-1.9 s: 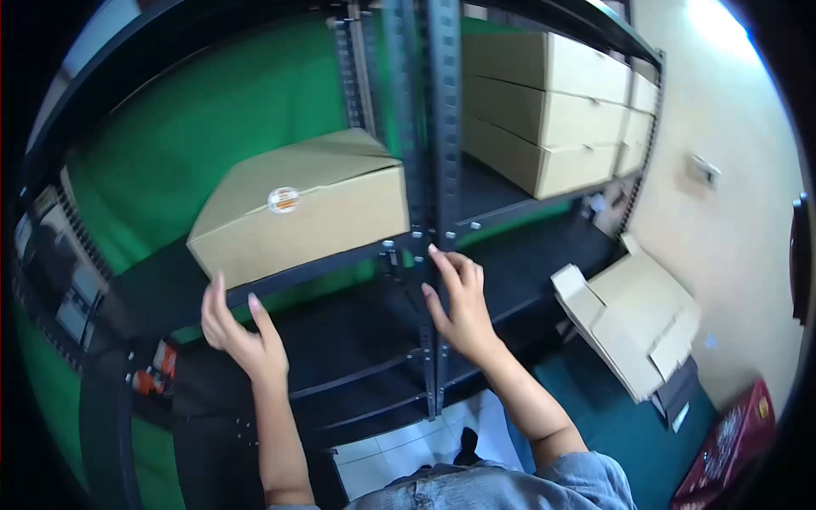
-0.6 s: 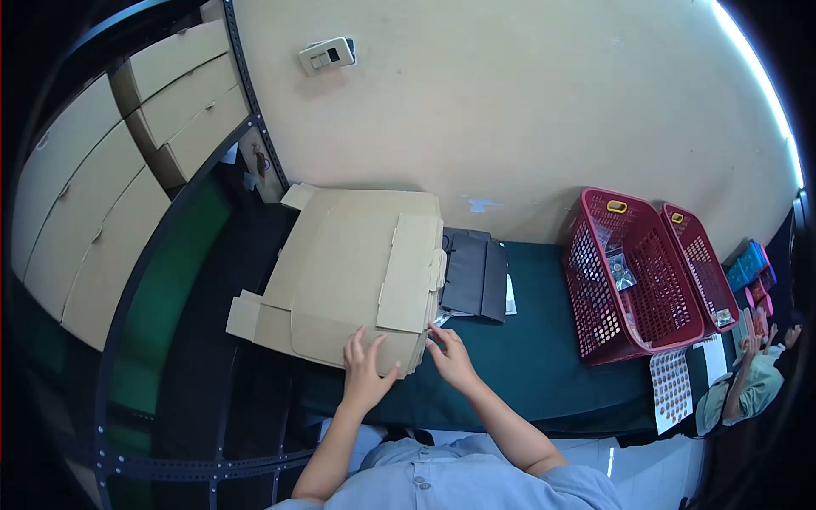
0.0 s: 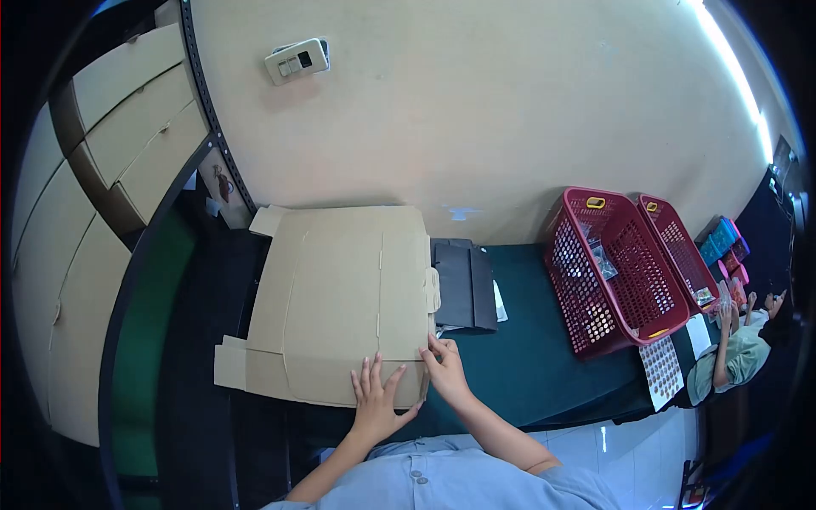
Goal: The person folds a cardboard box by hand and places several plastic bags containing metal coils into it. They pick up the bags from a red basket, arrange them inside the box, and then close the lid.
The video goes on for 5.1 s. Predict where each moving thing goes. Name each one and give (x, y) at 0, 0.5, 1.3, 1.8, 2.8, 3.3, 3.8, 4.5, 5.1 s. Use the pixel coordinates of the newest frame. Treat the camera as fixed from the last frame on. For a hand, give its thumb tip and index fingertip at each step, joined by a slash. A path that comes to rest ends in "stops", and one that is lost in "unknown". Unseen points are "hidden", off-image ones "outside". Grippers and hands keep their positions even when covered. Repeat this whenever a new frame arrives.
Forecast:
foldable cardboard box: (344, 303) (357, 298) (588, 259) (580, 280) (523, 327) (523, 340) (530, 345) (529, 311) (512, 310)
left hand: (418, 409)/(402, 366) (407, 414)/(409, 383) (495, 345)/(466, 314) (468, 319)/(446, 299) (503, 407)/(506, 399) (491, 430)/(501, 417) (489, 432)/(494, 421) (504, 433)/(498, 421) (438, 393)/(426, 382)
right hand: (421, 350)/(429, 336) (413, 326)/(403, 326) (653, 332)/(632, 315) (621, 337)/(621, 326) (562, 370)/(570, 359) (561, 380)/(571, 370) (584, 364)/(581, 362) (541, 234)/(546, 218) (542, 368)/(557, 349)

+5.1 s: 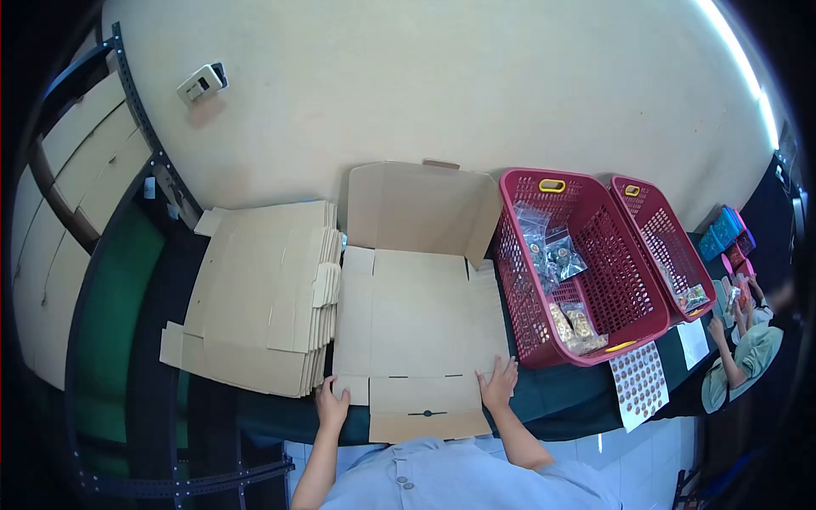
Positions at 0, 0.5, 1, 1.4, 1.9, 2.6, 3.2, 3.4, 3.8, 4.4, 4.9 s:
left hand: (346, 389)/(335, 377) (395, 413)/(388, 392) (388, 401)/(391, 381) (379, 388)/(376, 386) (369, 403)/(377, 394) (372, 420)/(376, 410) (358, 426)/(331, 393) (361, 426)/(326, 388) (366, 425)/(332, 388) (366, 427)/(353, 392) (369, 424)/(362, 416)
right hand: (478, 374)/(497, 354) (477, 390)/(486, 372) (492, 396)/(487, 388) (474, 423)/(484, 412) (497, 390)/(483, 393) (505, 389)/(491, 391) (470, 371)/(481, 356) (465, 324)/(480, 302) (480, 293)/(490, 275) (466, 312)/(475, 300) (439, 428)/(437, 407)

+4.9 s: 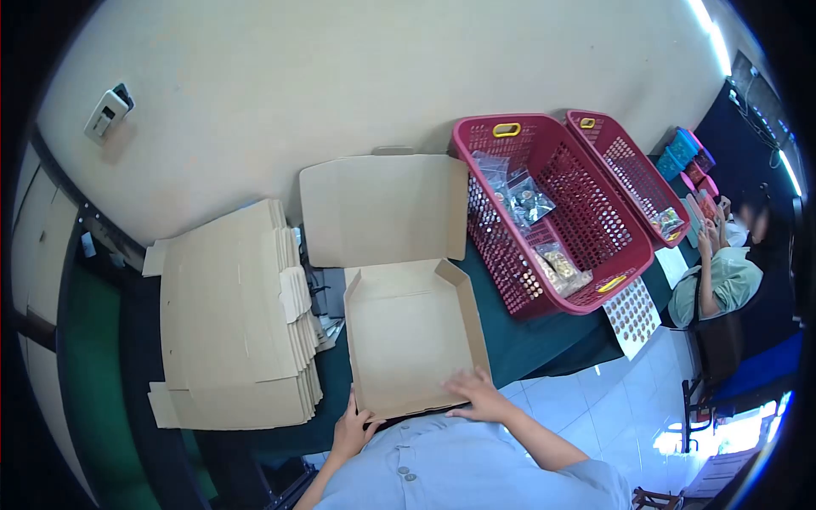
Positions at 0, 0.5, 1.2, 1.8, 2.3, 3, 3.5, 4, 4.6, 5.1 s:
foldable cardboard box: (400, 293) (393, 267) (400, 269) (394, 262) stops
plastic bag of metal coils: (497, 186) (497, 186) (497, 186) (497, 186) (503, 195) (490, 182) (576, 154) (628, 226) (516, 322) (429, 316)
left hand: (383, 424)/(373, 416) (394, 398)/(377, 377) (427, 393)/(421, 382) (576, 287)/(577, 283) (517, 173)/(499, 163) (518, 199)/(501, 207) (611, 167)/(592, 154) (661, 244)/(652, 229) (577, 352)/(553, 319) (471, 363)/(434, 326)
right hand: (454, 407)/(445, 387) (468, 367)/(456, 361) (471, 374)/(471, 360) (639, 301)/(639, 299) (564, 156)/(562, 155) (515, 179)/(508, 182) (618, 169)/(601, 159) (667, 240)/(657, 233) (586, 341)/(572, 321) (460, 331)/(452, 317)

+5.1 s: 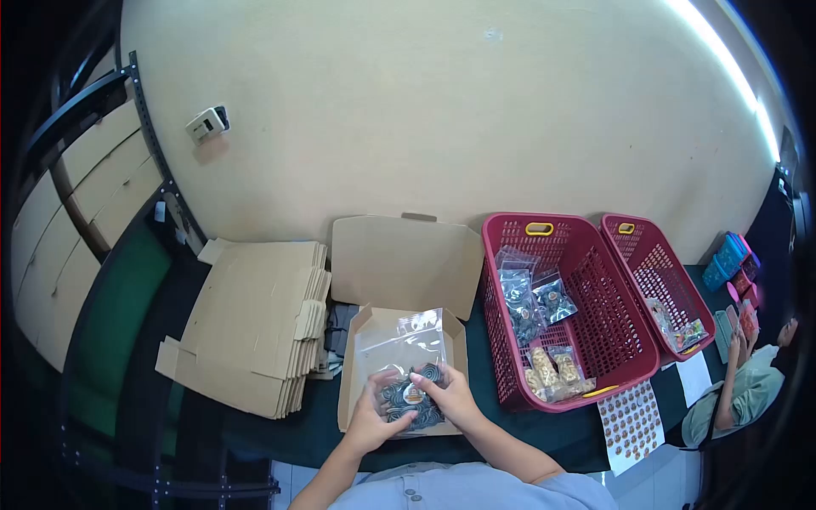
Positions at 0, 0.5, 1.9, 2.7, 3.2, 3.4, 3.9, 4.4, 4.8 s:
plastic bag of metal coils: (405, 372) (413, 394) (413, 391) (416, 398) (411, 394) (410, 400) (413, 394) (411, 396) (415, 406)
left hand: (415, 415)/(396, 374) (399, 389)/(401, 385) (389, 403)/(397, 394) (414, 405)/(413, 393) (379, 386)/(403, 389) (375, 387)/(397, 383) (410, 406)/(395, 385) (418, 415)/(404, 390) (415, 408)/(411, 400)
right hand: (413, 384)/(415, 373) (431, 386)/(422, 391) (430, 385)/(421, 390) (423, 382)/(439, 357) (426, 392)/(419, 389) (437, 387)/(420, 390) (421, 396)/(424, 380) (422, 392)/(421, 390) (434, 383)/(427, 390)

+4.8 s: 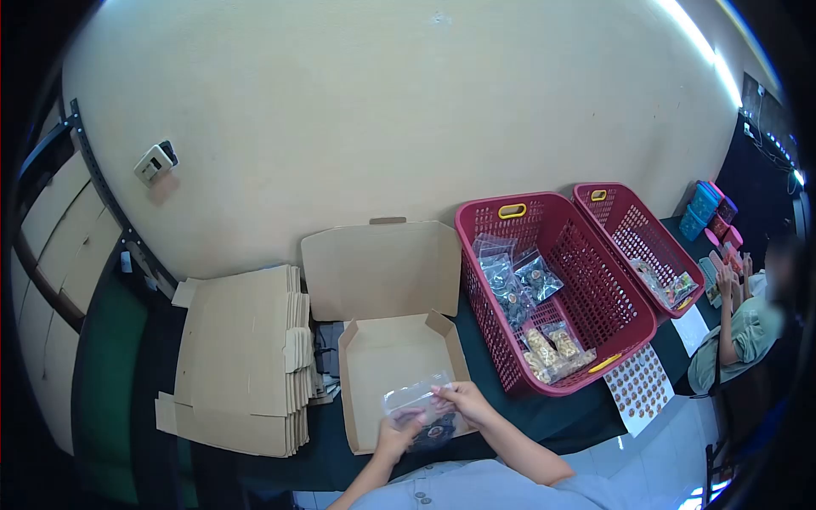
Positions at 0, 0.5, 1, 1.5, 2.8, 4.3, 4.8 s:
plastic bag of metal coils: (422, 413) (428, 398) (411, 392) (408, 410) (399, 393) (412, 400) (411, 402)
left hand: (424, 418)/(418, 410) (378, 398)/(373, 385) (410, 404)/(410, 397) (384, 419)/(395, 410) (414, 411)/(397, 390) (418, 412)/(408, 392) (381, 407)/(399, 399)
right hand: (437, 390)/(432, 397) (449, 376)/(431, 376) (412, 396)/(426, 369) (430, 392)/(420, 397) (418, 397)/(416, 394) (411, 404)/(409, 386) (437, 383)/(422, 394)

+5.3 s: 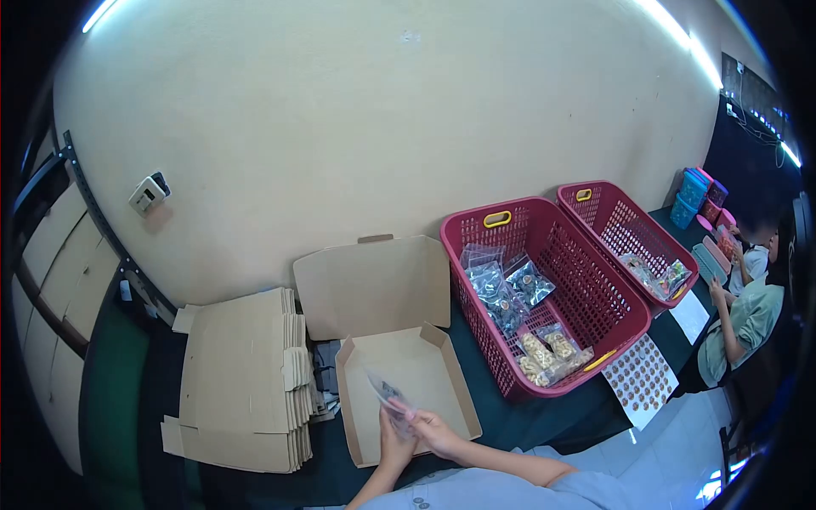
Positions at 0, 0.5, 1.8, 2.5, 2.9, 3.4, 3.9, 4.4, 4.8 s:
plastic bag of metal coils: (393, 403) (386, 415) (400, 420) (384, 429) (388, 419) (388, 409) stops
plastic bag of metal coils: (502, 302) (502, 302) (502, 302) (502, 302) (502, 302) (502, 302) (502, 302) (511, 296) (539, 225)
left hand: (424, 427)/(385, 400) (385, 419)/(383, 415) (350, 427)/(333, 412) (366, 435)/(346, 422) (397, 424)/(374, 398) (514, 327)/(512, 302) (470, 250)/(472, 253) (506, 292)/(501, 303) (538, 232)/(534, 242)
right hand: (408, 415)/(390, 407) (398, 420)/(396, 409) (413, 409)/(408, 411) (395, 445)/(400, 431) (424, 434)/(420, 419) (538, 287)/(536, 280) (528, 306)/(528, 305) (509, 288)/(509, 293) (554, 234)/(547, 237)

